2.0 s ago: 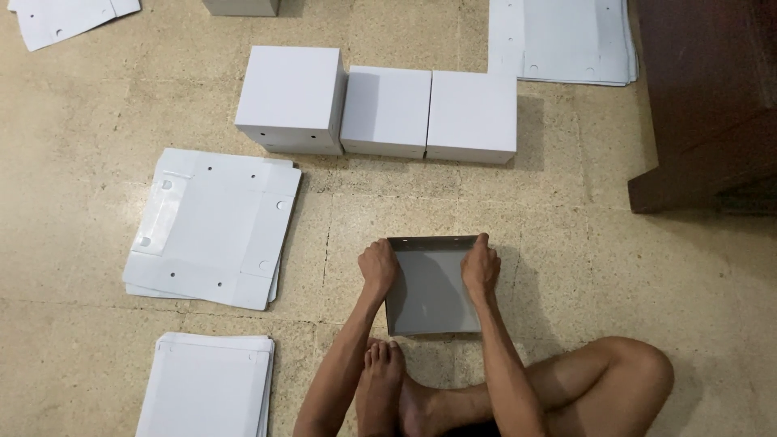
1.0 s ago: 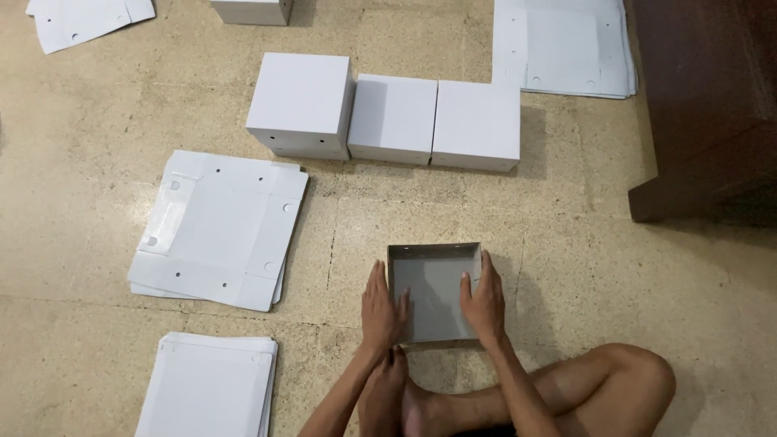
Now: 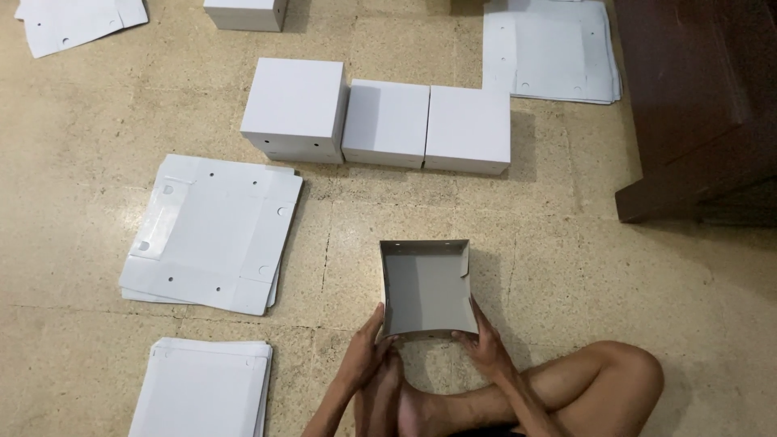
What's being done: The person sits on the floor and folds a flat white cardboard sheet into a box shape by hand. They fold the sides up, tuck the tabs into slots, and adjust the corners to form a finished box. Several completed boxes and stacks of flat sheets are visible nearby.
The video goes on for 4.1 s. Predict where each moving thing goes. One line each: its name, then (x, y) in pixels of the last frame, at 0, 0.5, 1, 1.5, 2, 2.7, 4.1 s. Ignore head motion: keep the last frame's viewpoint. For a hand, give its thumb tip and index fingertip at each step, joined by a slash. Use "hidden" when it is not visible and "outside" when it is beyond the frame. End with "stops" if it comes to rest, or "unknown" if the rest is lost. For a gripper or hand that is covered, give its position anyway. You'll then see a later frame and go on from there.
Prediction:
open cardboard box with gray interior: (427, 289) (427, 280) (395, 271) (420, 280) stops
left hand: (394, 339)/(384, 303) (386, 329)/(382, 304) (383, 308)/(352, 289) (385, 320)/(376, 309) (393, 322)/(378, 300) (387, 348)/(387, 340) (394, 327)/(376, 295)
right hand: (454, 334)/(472, 297) (458, 327)/(470, 297) (436, 354)/(436, 329) (466, 310)/(474, 308) (455, 323)/(468, 297) (460, 330)/(452, 334) (429, 337)/(468, 297)

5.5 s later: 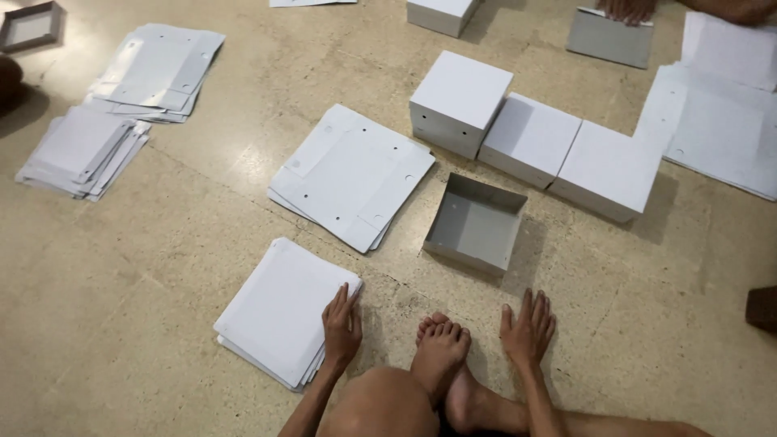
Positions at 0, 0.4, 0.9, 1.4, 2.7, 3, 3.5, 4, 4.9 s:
flat white cardboard sheet: (288, 310) (288, 310) (288, 310) (288, 310) (288, 310) (290, 308) (270, 314) (282, 311) (557, 286)
left hand: (357, 312)/(357, 291) (283, 341)/(281, 319) (278, 360)/(261, 336) (275, 362)/(254, 340) (272, 362)/(249, 339) (272, 363)/(250, 340) (273, 364)/(251, 340) (272, 364)/(251, 342) (266, 350)/(239, 335)
right hand: (507, 307)/(531, 289) (503, 307)/(526, 291) (390, 304)/(397, 288) (329, 305)/(339, 275) (325, 301)/(335, 286) (323, 292)/(335, 275) (292, 296)/(295, 292) (296, 327)/(303, 317) (574, 326)/(572, 323)

